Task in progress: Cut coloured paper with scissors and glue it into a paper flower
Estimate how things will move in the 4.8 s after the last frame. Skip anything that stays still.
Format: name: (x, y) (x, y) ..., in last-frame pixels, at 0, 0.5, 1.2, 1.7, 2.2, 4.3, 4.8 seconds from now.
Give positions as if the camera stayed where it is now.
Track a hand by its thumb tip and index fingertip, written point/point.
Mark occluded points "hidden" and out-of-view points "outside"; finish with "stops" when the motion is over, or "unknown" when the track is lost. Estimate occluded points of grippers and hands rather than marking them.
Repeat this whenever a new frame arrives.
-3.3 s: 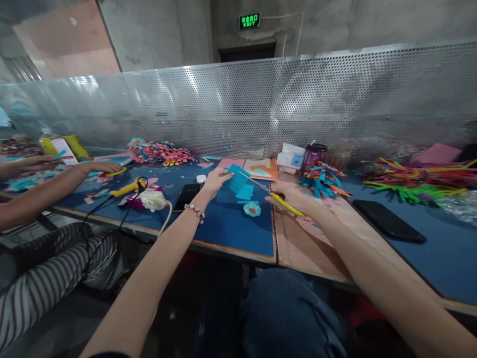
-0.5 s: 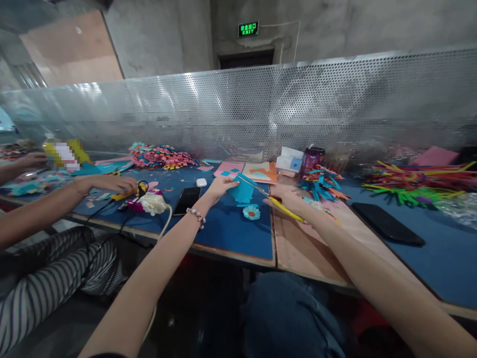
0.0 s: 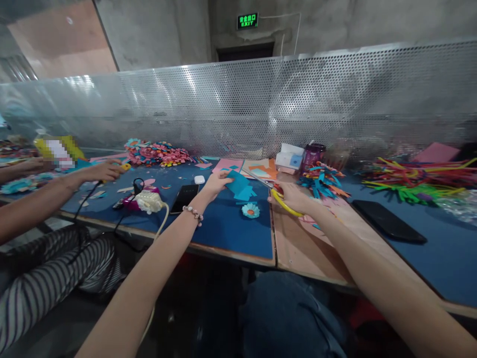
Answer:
right hand: (268, 198)/(277, 194) (277, 191)/(280, 194) (276, 195)/(273, 194) (275, 196)/(272, 197) (275, 196)/(274, 197) (270, 201)/(273, 199) unknown

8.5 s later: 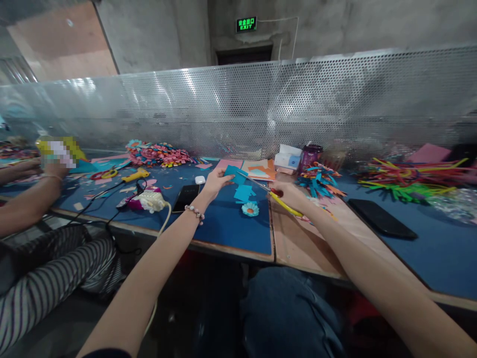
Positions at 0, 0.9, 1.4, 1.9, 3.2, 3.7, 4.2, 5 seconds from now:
left hand: (235, 177)/(233, 172) (236, 177)/(234, 173) (236, 177)/(235, 175) (236, 179)/(235, 175) (239, 182)/(238, 181) (241, 185)/(241, 182) stops

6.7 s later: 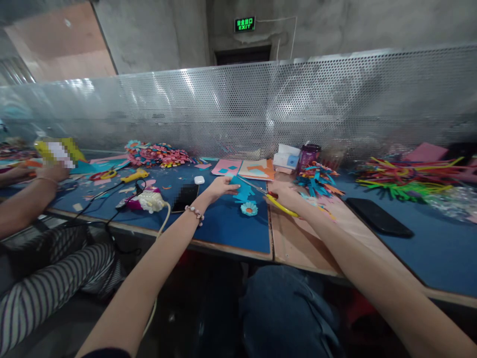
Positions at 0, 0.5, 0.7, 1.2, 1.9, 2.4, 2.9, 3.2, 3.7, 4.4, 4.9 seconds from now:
yellow and red handled scissors: (268, 195) (271, 190) (274, 184) (275, 183) (275, 182) (271, 188) (271, 193) (272, 192) (275, 186) (279, 186) (279, 180)
blue paper sheet: (237, 181) (233, 178) (232, 177) (232, 177) (230, 177) (222, 175) (224, 175) (224, 175) (226, 176) stops
left hand: (240, 187)/(237, 187) (237, 181)/(234, 181) (236, 180)/(232, 180) (236, 181)/(232, 180) (233, 180)/(229, 179) (220, 175)/(216, 174) (224, 176)/(219, 174) (224, 176)/(220, 176) (227, 177)/(222, 177) (230, 179)/(227, 175) (231, 179)/(227, 176)
right hand: (265, 198)/(273, 200) (268, 193)/(274, 194) (272, 187)/(278, 189) (275, 189)/(279, 183) (277, 189)/(281, 186) (280, 194)/(282, 184) (279, 196)/(277, 185) (281, 196)/(280, 184) (284, 191)/(285, 181) (287, 190)/(290, 184) (274, 183)/(280, 187)

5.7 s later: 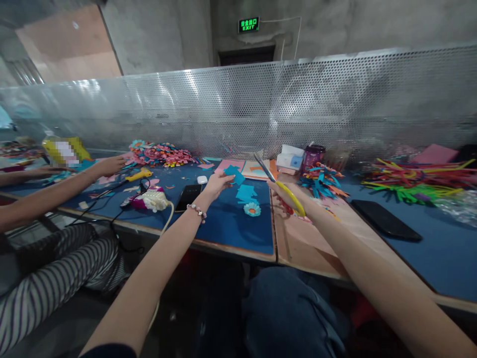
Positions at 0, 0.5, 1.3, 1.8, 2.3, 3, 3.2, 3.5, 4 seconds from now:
yellow and red handled scissors: (277, 182) (272, 193) stops
right hand: (267, 182)/(274, 196) (263, 195)/(275, 201) stops

